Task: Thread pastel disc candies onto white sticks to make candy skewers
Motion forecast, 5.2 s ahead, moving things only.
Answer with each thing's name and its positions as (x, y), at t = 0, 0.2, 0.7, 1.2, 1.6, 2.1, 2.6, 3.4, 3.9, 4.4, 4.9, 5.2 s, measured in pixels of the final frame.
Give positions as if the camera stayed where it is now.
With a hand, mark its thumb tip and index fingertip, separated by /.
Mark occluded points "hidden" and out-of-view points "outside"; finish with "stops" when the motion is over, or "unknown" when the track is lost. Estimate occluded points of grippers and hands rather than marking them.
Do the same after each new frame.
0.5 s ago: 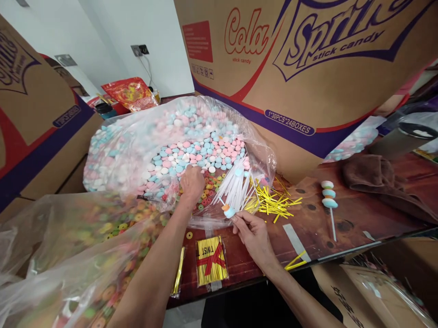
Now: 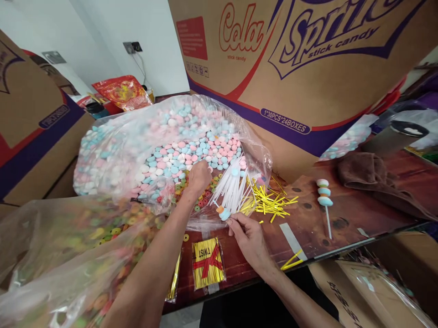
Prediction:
candy skewer on white stick: (224, 214) (225, 214) (227, 207) (223, 213) (221, 214) (225, 211) (240, 210) (240, 207) (239, 209) (237, 211) (228, 213) (226, 214)
pink disc candy: hidden hidden (212, 182) (211, 195) (215, 199) (225, 200) (236, 201) (236, 198) (235, 200) (232, 201) (222, 203) (219, 207)
left hand: (208, 168)/(210, 168) (203, 173)/(208, 166) (214, 184)/(214, 178) (212, 199)/(214, 189) (213, 202)/(218, 194) (220, 209)/(225, 199) (233, 176)/(239, 172) (225, 165)/(233, 163) (213, 173)/(216, 173) (205, 188)/(208, 188) (210, 194)/(208, 194) (214, 202)/(212, 198)
right hand: (229, 218)/(231, 232) (230, 219)/(232, 233) (233, 215)/(226, 218) (229, 220)/(224, 224) (226, 220)/(232, 233) (227, 216)/(231, 229) (244, 214)/(246, 230) (244, 214)/(245, 228) (242, 214)/(245, 229) (241, 216)/(244, 231) (233, 218)/(236, 233) (233, 221)/(235, 235)

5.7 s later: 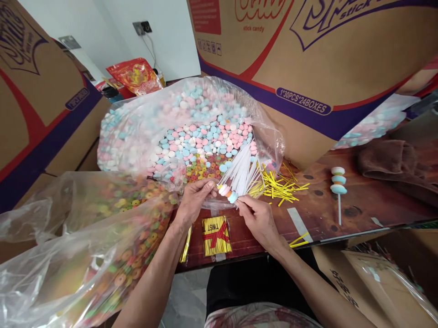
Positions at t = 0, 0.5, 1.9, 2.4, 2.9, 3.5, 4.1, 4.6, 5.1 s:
candy skewer on white stick: (231, 196) (223, 199) (245, 189) (246, 189) (244, 190) (242, 192) (227, 204) stops
pink disc candy: (224, 190) (219, 192) (243, 181) (243, 181) (242, 182) (238, 185) (222, 199) stops
yellow ring candy: (218, 186) (214, 189) (240, 176) (241, 176) (240, 177) (235, 179) (216, 195) (218, 195) (221, 195)
blue disc candy: hidden hidden (234, 168) (225, 190) (222, 188) (220, 190) (209, 186) (214, 189) (219, 190)
left hand: (216, 182)/(218, 183) (215, 181)/(218, 186) (233, 168)/(238, 168) (231, 191)/(226, 192) (228, 185)/(224, 190) (220, 193)/(223, 185) (213, 188)/(209, 182) (216, 191)/(214, 183) (218, 191)/(218, 186)
right hand: (238, 201)/(238, 213) (231, 207)/(227, 215) (249, 196)/(251, 209) (249, 196)/(250, 209) (249, 197)/(250, 210) (246, 199)/(247, 211) (234, 212)/(237, 225) (234, 210)/(239, 223) (234, 210)/(240, 223)

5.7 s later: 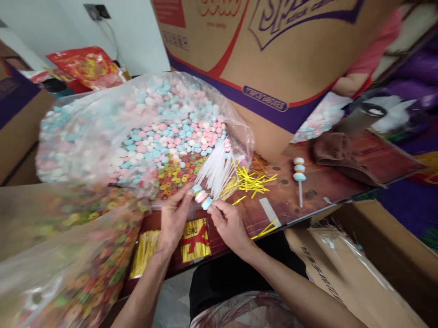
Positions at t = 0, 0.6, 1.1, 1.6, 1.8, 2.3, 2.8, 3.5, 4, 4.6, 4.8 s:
candy skewer on white stick: (204, 200) (272, 182) (242, 194) (297, 175) (296, 169) (277, 168) stops
candy skewer on white stick: (300, 177) (300, 177) (300, 177) (307, 174) (310, 172) (312, 176) stops
white stick for candy skewer: hidden hidden hidden hidden hidden (227, 172) (220, 173) (209, 173) (201, 177) (203, 177) (198, 193)
pink disc candy: (201, 196) (269, 179) (238, 191) (296, 170) (295, 165) hidden hidden hidden hidden hidden hidden
yellow ring candy: (231, 185) (266, 175) (281, 170) (295, 165) hidden hidden hidden hidden hidden hidden hidden
blue disc candy: (196, 190) (262, 169) (232, 183) (294, 161) (293, 159) hidden hidden hidden hidden hidden hidden
blue disc candy: hidden hidden hidden hidden hidden hidden hidden (198, 173) (189, 185) (193, 187) (184, 185)
left hand: (193, 191)/(193, 183) (205, 182)/(205, 177) (230, 186)/(229, 178) (199, 183)/(200, 178) (181, 173)/(186, 172) (190, 164)/(194, 163) (193, 152)/(202, 150) (200, 171)/(201, 170) (192, 185)/(191, 178) (194, 191)/(193, 182) (187, 186)/(186, 178)
right hand: (211, 207)/(215, 219) (280, 191)/(275, 198) (251, 201)/(244, 206) (299, 185)/(294, 190) (284, 179)/(285, 174) (221, 174)/(221, 169) unknown

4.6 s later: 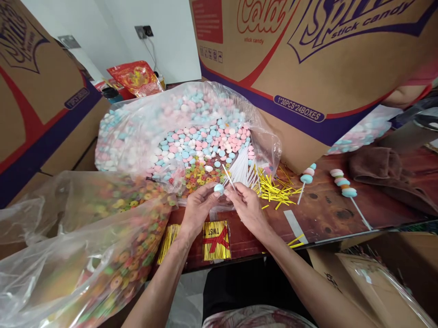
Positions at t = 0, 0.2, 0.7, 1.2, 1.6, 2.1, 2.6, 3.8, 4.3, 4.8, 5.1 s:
white stick for candy skewer: (230, 179) (223, 194) (220, 202) (229, 191) (229, 194) (226, 194) (222, 196) (233, 194) stops
blue disc candy: (219, 189) (211, 185) (211, 189) (227, 188) (228, 191) (224, 191) (220, 193) (233, 194) stops
orange ring candy: hidden hidden hidden hidden hidden (216, 185) (208, 182) (230, 188) stops
left hand: (221, 192)/(219, 183) (214, 186)/(212, 179) (212, 190)/(211, 183) (218, 186)/(224, 177) (216, 179)/(217, 177) (218, 184)/(216, 183) (212, 181)/(210, 180) (210, 167)/(213, 164) (210, 172)/(211, 165) (213, 175)/(217, 171) (206, 169)/(209, 163)
right hand: (227, 190)/(227, 196) (232, 201)/(225, 208) (225, 206)/(216, 209) (230, 195)/(231, 206) (232, 198)/(230, 208) (228, 199)/(227, 209) (226, 201)/(225, 210) (236, 197)/(237, 210) stops

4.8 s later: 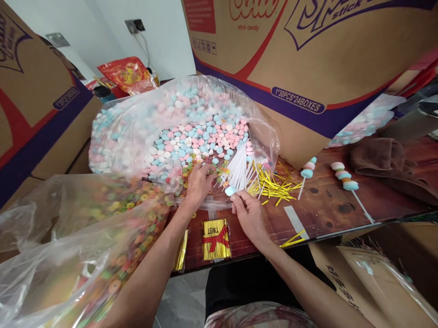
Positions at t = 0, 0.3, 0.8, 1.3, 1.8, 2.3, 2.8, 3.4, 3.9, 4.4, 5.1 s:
white stick for candy skewer: (231, 191) (230, 191) (230, 191) (232, 190) (233, 189) (232, 190) (231, 191) (223, 196) (218, 200) (223, 197) (237, 185)
blue disc candy: (231, 190) (230, 190) (229, 190) (231, 189) (233, 189) (232, 190) (230, 190) (223, 196) (218, 200) (223, 197) (238, 185)
orange ring candy: (227, 186) (226, 185) (226, 185) (227, 184) (229, 184) (229, 184) (227, 186) (218, 191) (213, 196) (222, 189) (235, 180)
white disc candy: hidden hidden hidden (209, 159) (210, 181) (214, 186) (215, 187) (205, 185) (204, 187) (219, 191) (233, 176)
left hand: (211, 172)/(214, 168) (204, 167)/(207, 161) (210, 160)/(214, 158) (215, 163)/(211, 159) (212, 180)/(215, 178) (213, 187)/(219, 184) (213, 188)/(220, 185) (209, 187)/(205, 180) (208, 189)/(206, 182) (216, 192)/(221, 186) (227, 170)/(234, 172)
right hand: (234, 196)/(235, 208) (233, 195)/(235, 209) (233, 195)/(234, 209) (235, 194)/(237, 207) (236, 194)/(236, 207) (235, 195)/(235, 207) (234, 195)/(235, 208) (228, 201)/(230, 213) (224, 204)/(228, 217) (228, 201)/(231, 212) (239, 190)/(237, 203)

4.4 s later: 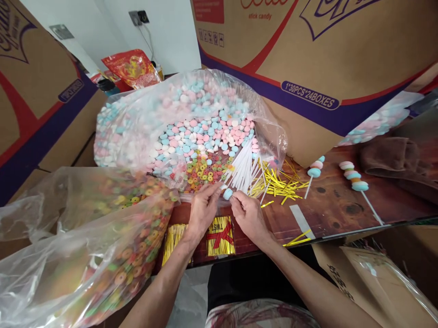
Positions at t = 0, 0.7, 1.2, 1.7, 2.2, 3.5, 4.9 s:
white stick for candy skewer: (228, 194) (243, 182) (229, 189) (225, 194) (225, 194) (238, 183) (233, 189)
blue disc candy: (228, 194) (243, 182) (229, 189) (225, 194) (225, 194) (239, 183) (234, 190)
orange ring candy: (227, 186) (241, 177) hidden hidden hidden hidden hidden
white disc candy: (223, 188) (239, 173) (222, 180) (216, 187) (219, 188) (233, 173) (228, 183)
left hand: (220, 189)/(225, 183) (231, 167)/(238, 169) (219, 173)/(219, 170) (214, 176)/(211, 188) (220, 178)/(219, 187) (223, 149)/(227, 151) (222, 177)/(224, 167)
right hand: (233, 198)/(235, 209) (244, 187)/(242, 201) (234, 195)/(229, 201) (232, 199)/(227, 206) (232, 199)/(231, 209) (242, 188)/(242, 202) (237, 195)/(238, 206)

